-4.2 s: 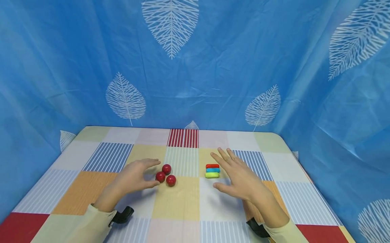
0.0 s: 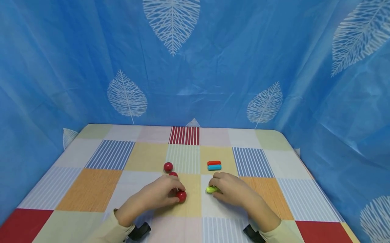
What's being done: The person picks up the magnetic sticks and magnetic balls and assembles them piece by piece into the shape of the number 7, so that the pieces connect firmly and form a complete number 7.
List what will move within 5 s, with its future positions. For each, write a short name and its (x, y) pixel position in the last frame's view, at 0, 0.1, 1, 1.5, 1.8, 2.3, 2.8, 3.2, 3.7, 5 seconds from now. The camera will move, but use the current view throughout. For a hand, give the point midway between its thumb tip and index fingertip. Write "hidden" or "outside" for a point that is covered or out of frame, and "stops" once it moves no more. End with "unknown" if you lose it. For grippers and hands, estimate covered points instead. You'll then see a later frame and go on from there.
red magnetic ball: (181, 196) (182, 197) (183, 200) (183, 203) (182, 205) stops
yellow-green magnetic stick: (212, 190) (211, 190) (201, 199) (195, 203) stops
left hand: (183, 198) (184, 199) (182, 203) (182, 206) (181, 207) stops
right hand: (213, 192) (212, 193) (201, 203) (197, 207) (196, 209) (195, 210) (192, 195) (190, 190) (185, 185) (176, 181)

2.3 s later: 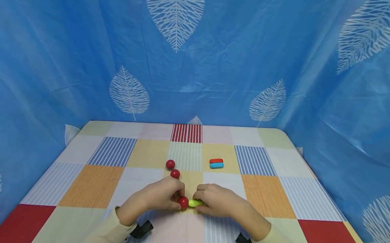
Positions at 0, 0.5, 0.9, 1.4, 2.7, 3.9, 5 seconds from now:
red magnetic ball: (175, 174) (175, 174) (175, 174) (175, 174) (178, 176) (201, 184) (214, 194)
right hand: (197, 208) (195, 193) (192, 188) (188, 182) (178, 179) (201, 186) (214, 197)

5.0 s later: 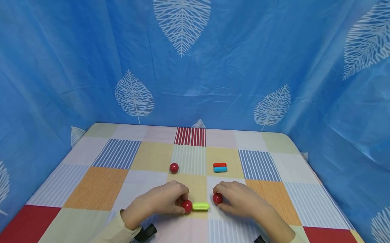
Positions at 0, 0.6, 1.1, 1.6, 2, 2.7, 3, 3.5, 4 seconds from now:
red magnetic ball: (218, 198) (216, 204) (215, 206) (215, 208) (215, 205) stops
right hand: (218, 202) (216, 208) (214, 210) (215, 211) (214, 209) (214, 208) (219, 196) (222, 182) (221, 175)

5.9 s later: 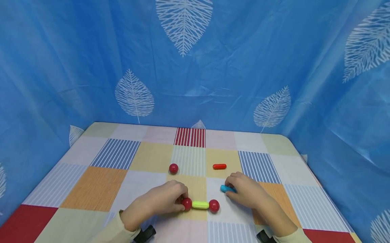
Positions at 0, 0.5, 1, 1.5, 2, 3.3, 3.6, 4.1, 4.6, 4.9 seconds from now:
blue magnetic stick: (228, 189) (230, 198) (230, 206) (225, 212) (220, 222) (211, 220) stops
right hand: (227, 192) (229, 201) (229, 210) (226, 216) (222, 223) (213, 223) (213, 224) (216, 223) (225, 206) (223, 197)

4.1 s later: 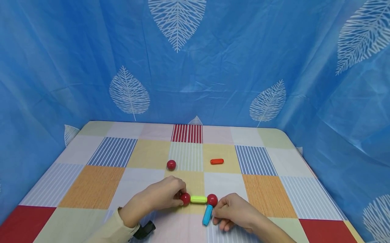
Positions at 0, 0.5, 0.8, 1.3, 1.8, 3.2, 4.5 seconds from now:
orange-red magnetic stick: (217, 161) (217, 161) (217, 161) (217, 161) (217, 162) (221, 172) (230, 190)
right hand: (214, 217) (223, 200) (220, 191) (222, 176) (220, 165) (221, 174) (230, 193)

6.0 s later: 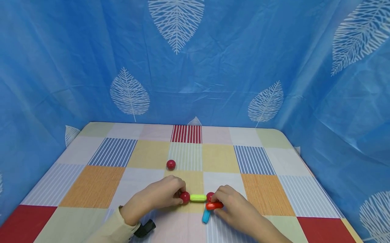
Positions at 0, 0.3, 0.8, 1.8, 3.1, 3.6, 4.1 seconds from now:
orange-red magnetic stick: (215, 206) (207, 213) (195, 225) (193, 230) (194, 229) (197, 226) (198, 227)
left hand: (184, 201) (184, 200) (183, 200) (184, 201) (191, 226) (193, 231) (197, 232)
right hand: (213, 210) (207, 217) (195, 230) (192, 236) (207, 219) (207, 219) (205, 216)

